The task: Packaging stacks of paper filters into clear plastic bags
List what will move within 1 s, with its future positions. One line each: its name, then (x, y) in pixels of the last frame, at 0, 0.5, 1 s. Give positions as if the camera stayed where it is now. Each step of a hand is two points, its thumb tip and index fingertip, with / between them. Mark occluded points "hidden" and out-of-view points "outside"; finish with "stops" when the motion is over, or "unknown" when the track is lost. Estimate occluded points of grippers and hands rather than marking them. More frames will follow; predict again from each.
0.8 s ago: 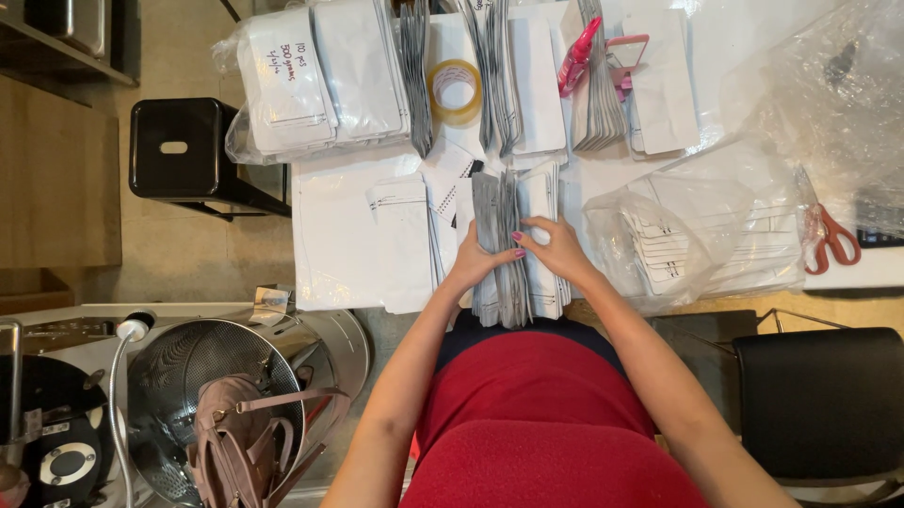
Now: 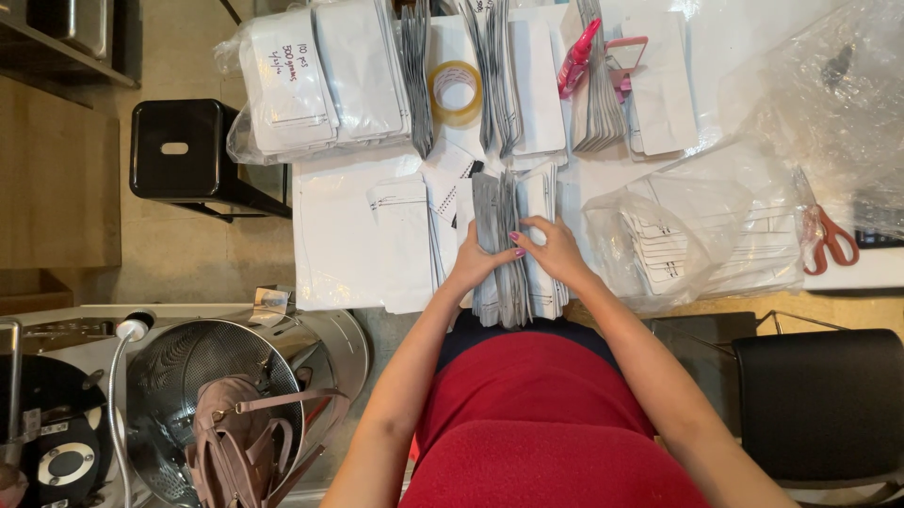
left hand: (529, 249)/(491, 214) (536, 258)/(488, 210) (548, 251)/(490, 207)
right hand: (510, 234)/(517, 220) (536, 222)/(571, 190) (553, 221)/(538, 214)

